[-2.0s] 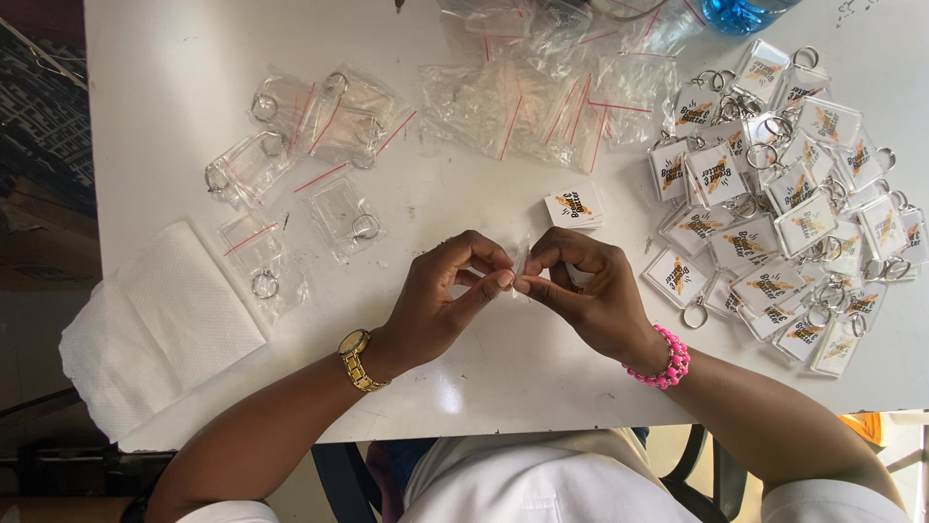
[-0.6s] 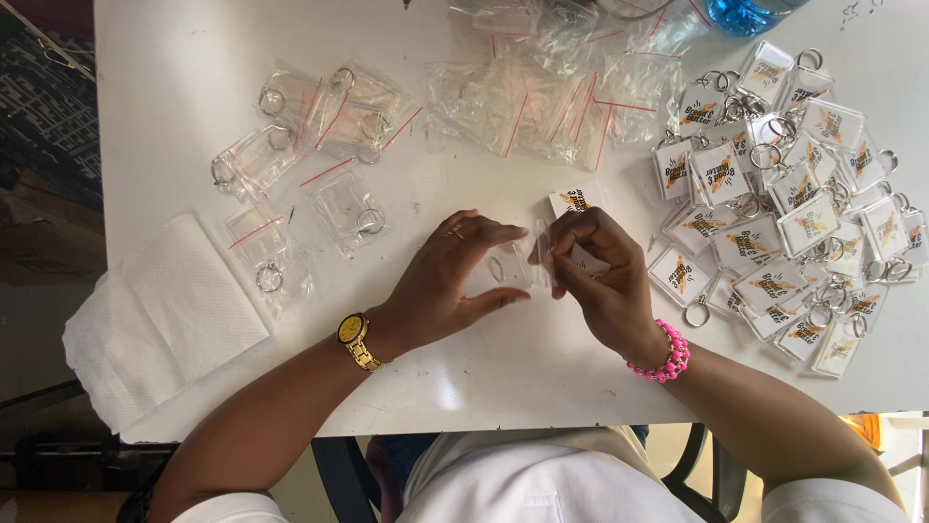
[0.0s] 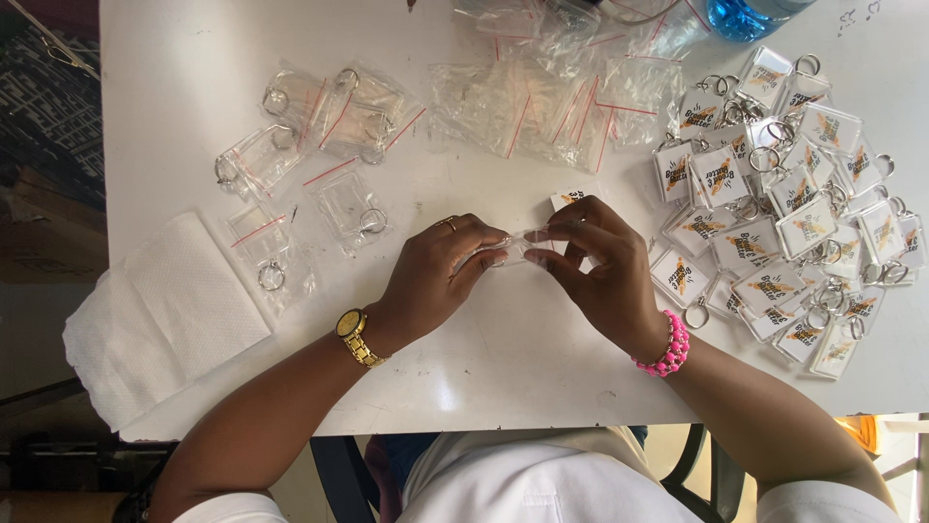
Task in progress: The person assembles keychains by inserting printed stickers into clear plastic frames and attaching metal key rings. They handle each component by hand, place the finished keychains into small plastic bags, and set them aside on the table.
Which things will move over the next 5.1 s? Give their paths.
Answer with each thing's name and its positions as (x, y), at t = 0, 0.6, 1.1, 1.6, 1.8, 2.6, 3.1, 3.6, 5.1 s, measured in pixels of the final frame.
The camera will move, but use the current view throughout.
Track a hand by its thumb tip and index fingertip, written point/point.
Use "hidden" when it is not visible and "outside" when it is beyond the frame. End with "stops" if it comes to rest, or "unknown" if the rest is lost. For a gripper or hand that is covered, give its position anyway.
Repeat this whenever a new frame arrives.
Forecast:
clear keychain frame with metal ring: (520, 250) (601, 190) (532, 230) (514, 251) (510, 252) (516, 257) (518, 259) (531, 262) (528, 273)
small clear zip bag: (505, 253) (490, 211) (477, 191) stops
clear plastic keychain cover: hidden hidden hidden hidden hidden hidden (510, 258) (500, 231) hidden
left hand: (497, 250)/(503, 243) (457, 209)/(456, 214) (520, 272)/(500, 213) (509, 264)/(530, 226) (503, 263)/(531, 220) (502, 260)/(539, 243) (510, 266)/(521, 265) (488, 256)/(505, 263) (463, 224)/(486, 209)
right hand: (531, 251)/(534, 236) (635, 187)/(630, 188) (552, 239)/(566, 234) (531, 264)/(542, 269) (525, 275)/(530, 272) (511, 284)/(530, 231) (526, 264)/(535, 250) (521, 275)/(530, 230) (548, 263)/(556, 274)

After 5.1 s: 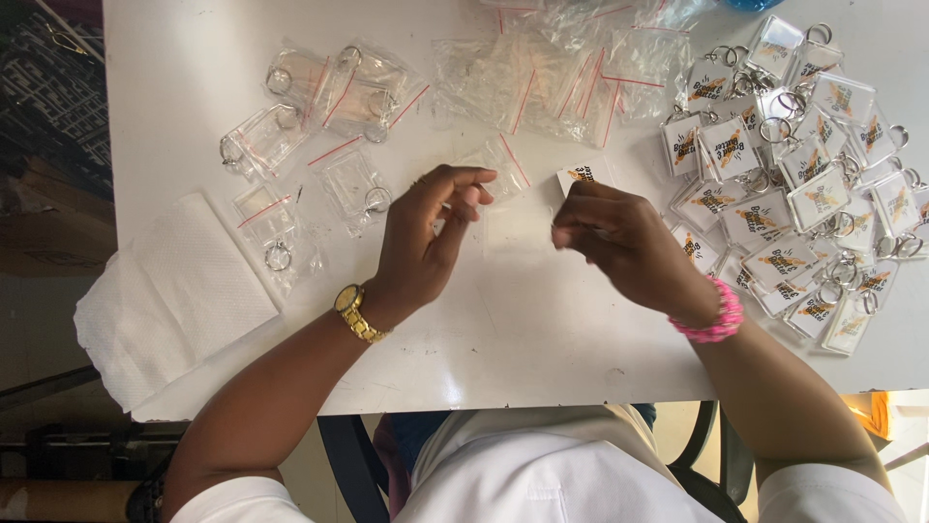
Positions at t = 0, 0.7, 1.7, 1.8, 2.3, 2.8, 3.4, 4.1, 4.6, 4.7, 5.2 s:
clear keychain frame with metal ring: (534, 244) (523, 259) (493, 230) (495, 234) (495, 240) (505, 238) (530, 244) (537, 241) (533, 232) (534, 234) (536, 241)
printed logo sticker: (584, 179) (584, 179) (581, 175) (579, 185) (569, 228) (546, 241) (534, 248) (536, 245) (532, 235) (534, 237) (537, 245)
left hand: (469, 192)/(492, 178) (458, 184)/(480, 177) (502, 224)/(514, 220) (500, 221)/(518, 213) (494, 209)/(508, 240) (500, 216)/(529, 220) (516, 237)/(539, 245) (519, 236)/(540, 252) (518, 235)/(523, 238) (526, 243)/(524, 239) (527, 260)/(521, 249)
right hand: (555, 234)/(562, 245) (566, 264)/(569, 280) (566, 198)/(548, 193) (599, 177)/(563, 181) (555, 225)/(569, 186) (550, 222)/(557, 214) (533, 235)/(549, 221) (535, 226)/(558, 196) (543, 220)/(543, 223) (541, 225)/(545, 228) (552, 219)/(542, 231)

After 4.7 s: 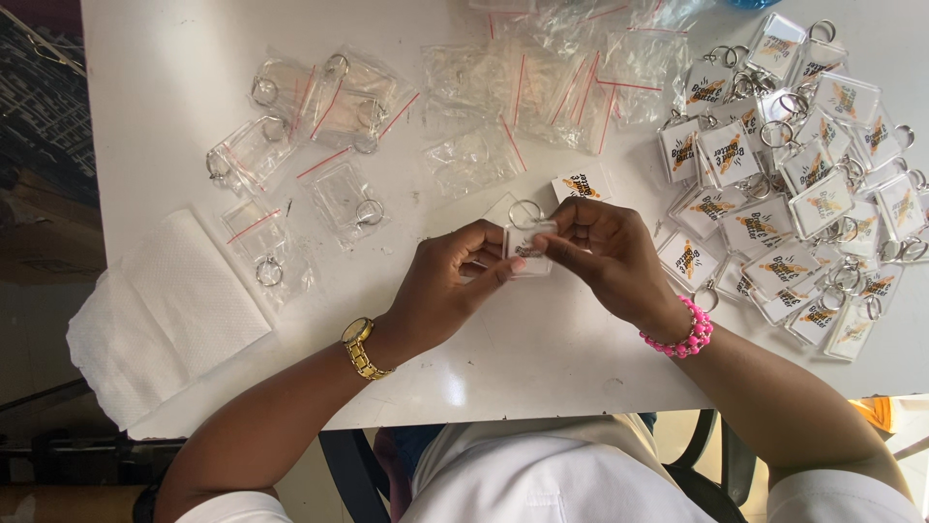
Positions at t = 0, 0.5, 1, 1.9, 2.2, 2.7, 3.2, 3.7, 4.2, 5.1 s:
clear keychain frame with metal ring: (528, 248) (530, 255) (512, 255) (460, 214) (460, 205) (480, 200) (512, 233) (525, 243) (528, 244) (515, 247)
clear plastic keychain cover: (501, 212) (501, 212) (501, 212) (501, 215) (495, 257) (523, 287) (519, 240) (523, 243) (528, 243) (519, 245)
printed logo sticker: (528, 250) (532, 258) (515, 258) (464, 220) (461, 207) (481, 200) (512, 235) (525, 244) (528, 245) (516, 248)
left hand: (520, 259)/(517, 254) (521, 276)/(515, 264) (502, 255)/(491, 257) (446, 197)/(441, 202) (444, 183)/(457, 191) (452, 200)/(472, 185) (486, 227)/(502, 217) (499, 244)/(512, 234) (512, 261)/(521, 235) (499, 254)/(506, 238)
right hand: (536, 239)/(539, 241) (546, 233)/(537, 245) (533, 262)/(526, 261) (517, 247)/(503, 226) (525, 265)/(496, 254) (516, 300)/(519, 284) (530, 243)/(539, 246) (537, 234)/(547, 222) (535, 242)/(553, 231) (528, 267)/(532, 255)

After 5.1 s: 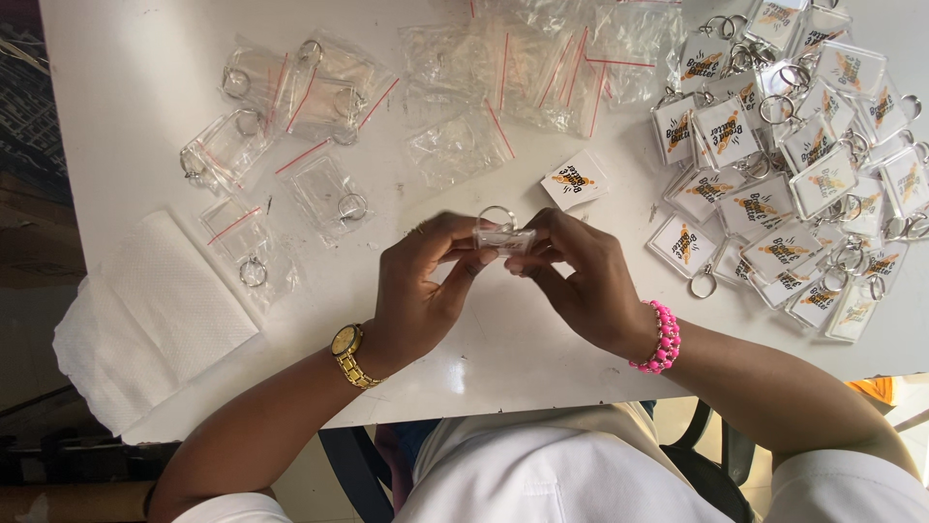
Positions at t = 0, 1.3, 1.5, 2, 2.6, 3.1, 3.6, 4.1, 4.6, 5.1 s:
clear keychain frame with metal ring: (504, 241) (527, 249) (530, 256) (533, 263) (564, 286) (625, 271) (727, 239) (727, 239) hidden hidden
clear plastic keychain cover: (504, 243) (527, 251) (530, 257) (533, 264) (564, 286) (625, 271) (727, 239) (727, 239) hidden hidden
printed logo sticker: (504, 243) (527, 251) (530, 257) (533, 264) (564, 286) (625, 271) (727, 239) (727, 239) hidden hidden
left hand: (487, 249)/(493, 232) (505, 266)/(507, 267) (504, 276)/(503, 280) (516, 280)/(508, 281) (522, 313)/(531, 310) (524, 273)/(534, 277) (506, 253)/(522, 254) (512, 253)/(528, 252) (440, 177)/(436, 152) (440, 179)/(434, 151)
right hand: (518, 261)/(522, 249) (514, 254)/(531, 247) (509, 264)/(527, 256) (516, 265)/(526, 252) (592, 320)/(593, 312) (611, 296)/(635, 257) (703, 265)/(745, 241) (641, 297)/(637, 295) (589, 200)/(554, 174) (579, 203)/(558, 164)

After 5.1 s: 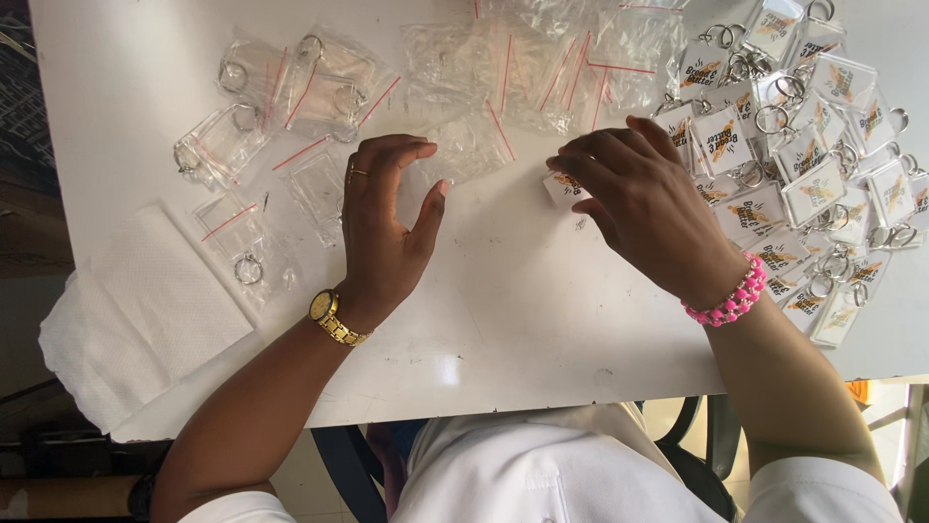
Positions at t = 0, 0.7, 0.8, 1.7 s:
printed logo sticker: (569, 183) (563, 182) (562, 182) (575, 159)
left hand: (438, 180)/(433, 151) (449, 190)/(449, 163) (448, 191)/(448, 164) (454, 196)/(456, 173)
right hand: (576, 204)/(556, 166) (546, 213)/(557, 164) (532, 217)/(558, 163) (576, 161)/(599, 174)

